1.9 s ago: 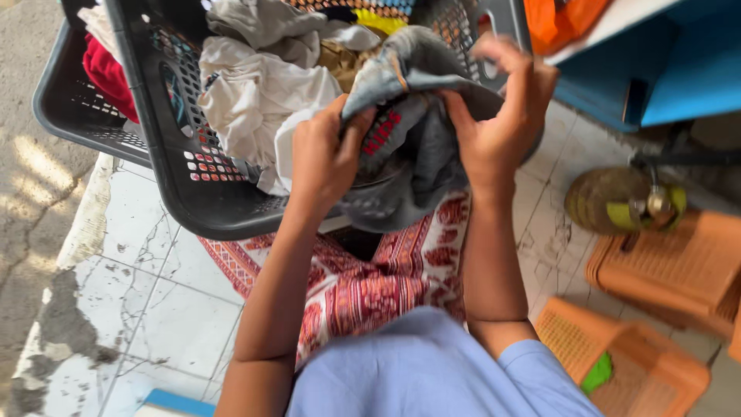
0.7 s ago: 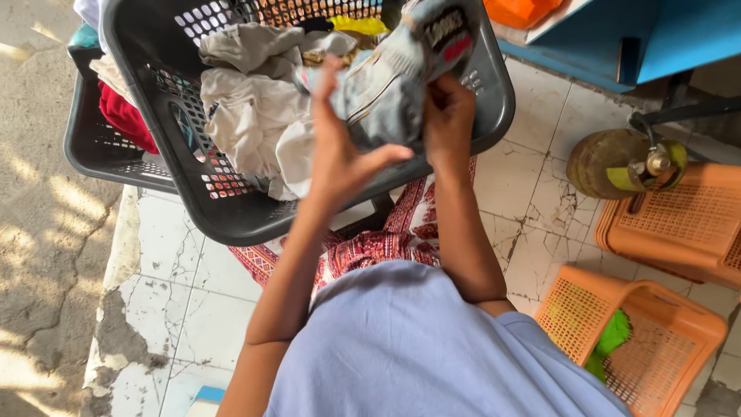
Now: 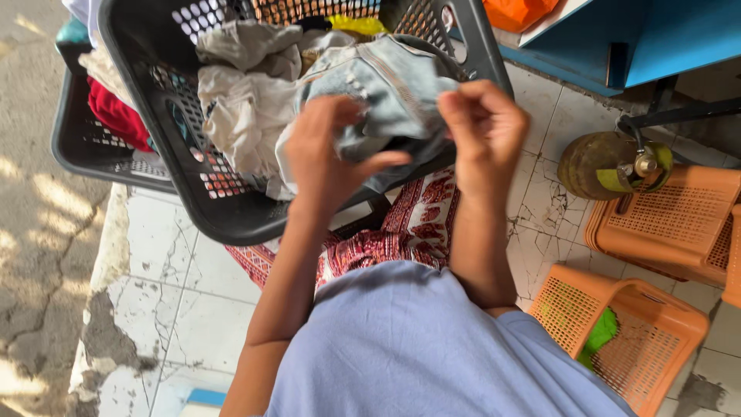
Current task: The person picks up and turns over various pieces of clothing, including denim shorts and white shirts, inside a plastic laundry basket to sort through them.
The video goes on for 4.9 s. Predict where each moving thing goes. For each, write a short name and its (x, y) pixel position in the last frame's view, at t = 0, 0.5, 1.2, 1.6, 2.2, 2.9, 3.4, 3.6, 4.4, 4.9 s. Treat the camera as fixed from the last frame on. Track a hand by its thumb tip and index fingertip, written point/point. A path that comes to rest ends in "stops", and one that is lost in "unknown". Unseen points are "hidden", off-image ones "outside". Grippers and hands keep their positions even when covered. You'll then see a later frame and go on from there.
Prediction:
light blue denim shorts: (382, 98) (370, 114) (349, 107) (362, 108) (411, 101) (389, 113) (377, 109) (381, 111) (412, 117) (381, 101)
left hand: (389, 134)/(345, 105) (320, 95)/(348, 88) (356, 121)/(357, 124) (384, 132)/(371, 129) (351, 135)/(371, 85) (357, 108)/(371, 105) (360, 122)/(359, 112) (371, 129)/(369, 115) (366, 138)/(372, 94) (374, 133)/(361, 119)
right hand: (452, 90)/(452, 97) (396, 109)/(392, 83) (377, 140)/(371, 123) (380, 144)/(389, 122) (450, 108)/(463, 119) (392, 136)/(406, 115) (390, 143)/(400, 118) (388, 136)/(393, 114) (480, 153)/(486, 143) (394, 134)/(409, 127)

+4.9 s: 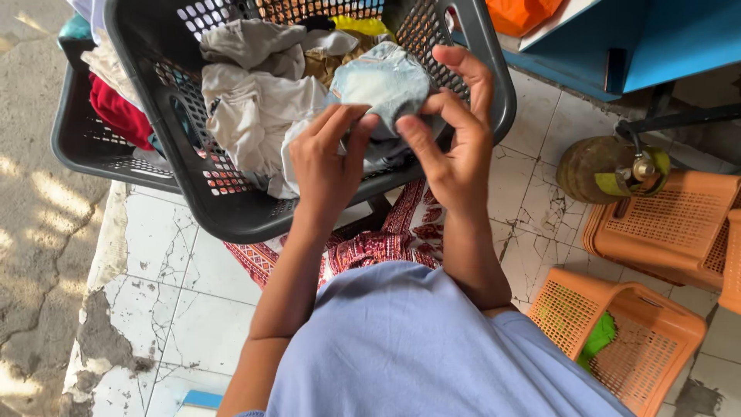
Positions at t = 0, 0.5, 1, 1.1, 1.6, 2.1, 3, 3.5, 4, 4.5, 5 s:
light blue denim shorts: (382, 95) (377, 102) (387, 116) (389, 112) (388, 104) (372, 114) (374, 96) (400, 103) (419, 116) (426, 121) (397, 96)
left hand: (376, 126)/(363, 113) (327, 102)/(349, 101) (341, 90)/(348, 98) (353, 99)/(337, 92) (384, 122)/(357, 110) (329, 115)/(322, 126) (366, 119)/(356, 142) (391, 150)/(396, 97) (362, 142)/(365, 91) (398, 130)/(406, 136) (421, 165)/(379, 110)
right hand: (395, 127)/(410, 120) (392, 127)/(397, 97) (439, 131)/(440, 136) (448, 121)/(450, 130) (412, 136)/(418, 137) (387, 137)/(403, 89) (386, 137)/(396, 122) (418, 133)/(435, 134) (519, 140)/(515, 140) (505, 111)/(500, 119) (413, 117)/(430, 114)

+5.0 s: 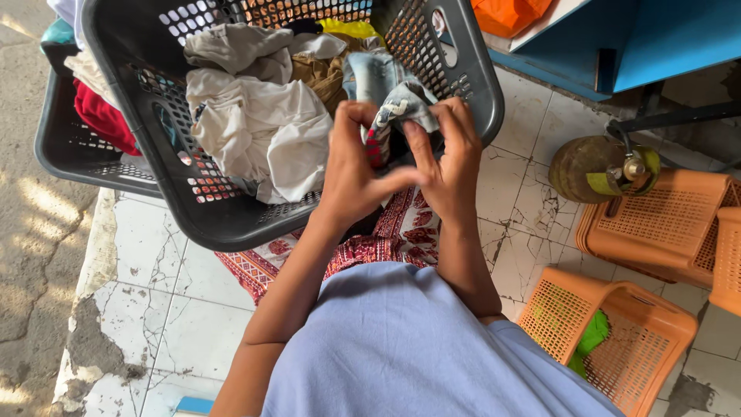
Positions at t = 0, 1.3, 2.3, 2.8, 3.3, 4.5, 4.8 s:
light blue denim shorts: (388, 98) (396, 106) (403, 100) (434, 125) (328, 127) (170, 139) (175, 110)
dark gray plastic laundry basket: (292, 102) (292, 102) (292, 102) (292, 102) (292, 102) (299, 96) (316, 102)
left hand: (413, 167)/(370, 112) (408, 161)/(384, 137) (387, 150)/(389, 125) (380, 143)/(391, 111) (289, 105)/(248, 62) (184, 177)/(161, 165) (180, 135)/(118, 122)
right hand: (405, 119)/(422, 116) (414, 128)/(424, 117) (405, 165)/(428, 137) (486, 179)/(560, 127) (390, 131)/(378, 95) (484, 96)/(506, 62) (487, 157)/(519, 134)

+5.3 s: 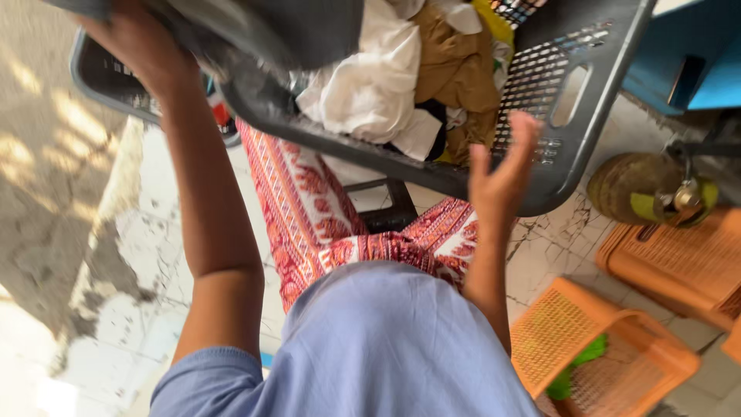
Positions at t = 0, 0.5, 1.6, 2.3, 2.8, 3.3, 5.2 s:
light blue denim shorts: (249, 29) (152, 25) (200, 57) stops
white shirt: (368, 81) (368, 81) (375, 74) (409, 51) (437, 54) (459, 57) (443, 91)
dark gray plastic laundry basket: (423, 64) (436, 73) (440, 80) (426, 126) stops
left hand: outside outside (390, 141)/(401, 99) outside unknown
right hand: (478, 145)/(524, 113) (362, 188)/(373, 145) (412, 202)/(419, 170) (483, 94)/(523, 20) unknown

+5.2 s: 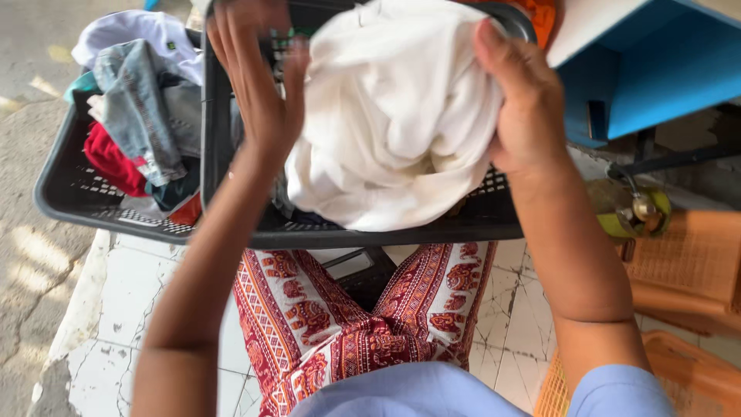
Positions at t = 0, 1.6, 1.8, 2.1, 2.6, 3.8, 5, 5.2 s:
white shirt: (388, 116) (383, 134) (377, 148) (398, 156) (576, 136) (386, 117) (410, 131) (440, 136)
left hand: (296, 34)/(268, 13) (359, 42)/(389, 40) (384, 60)/(409, 54) (409, 110)/(381, 28) unknown
right hand: (489, 32)/(449, 66) (443, 152)/(491, 115) (400, 145)/(434, 133) (459, 112)/(470, 133) outside/(730, 107) (435, 113)/(458, 111) (523, 81)/(512, 85) (519, 88)/(513, 81)

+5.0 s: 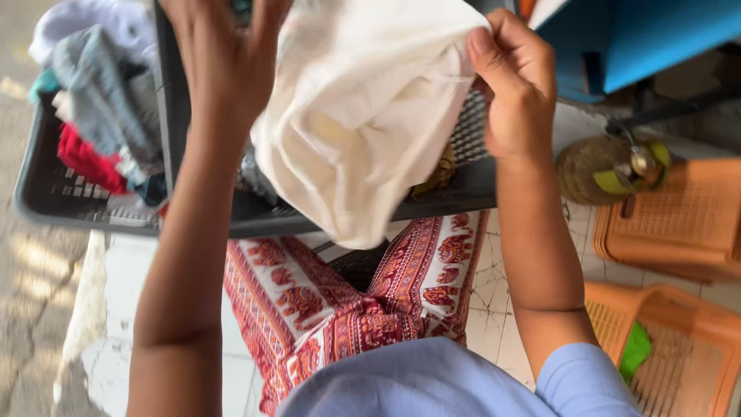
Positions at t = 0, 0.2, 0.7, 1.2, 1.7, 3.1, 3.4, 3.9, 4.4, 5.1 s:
white shirt: (365, 110) (398, 112) (389, 113) (360, 116) (355, 111) (364, 82) (357, 121) (353, 129) (352, 125) (331, 134)
left hand: (305, 9)/outside (388, 114)/(340, 65) (332, 68)/(339, 50) (346, 57)/(345, 11) (345, 73)/(350, 24) (417, 174)/(370, 111) (363, 107)/(351, 101) (283, 99)/(327, 78) (340, 109)/(352, 99) (316, 109)/(334, 83)
right hand: (475, 40)/(466, 46) (472, 47)/(466, 40) (458, 78)/(477, 69) (389, 98)/(385, 84) (371, 141)/(360, 94) (488, 35)/(493, 18) (436, 48)/(433, 41) (408, 54)/(417, 60) (418, 59)/(425, 60) (372, 118)/(365, 96)

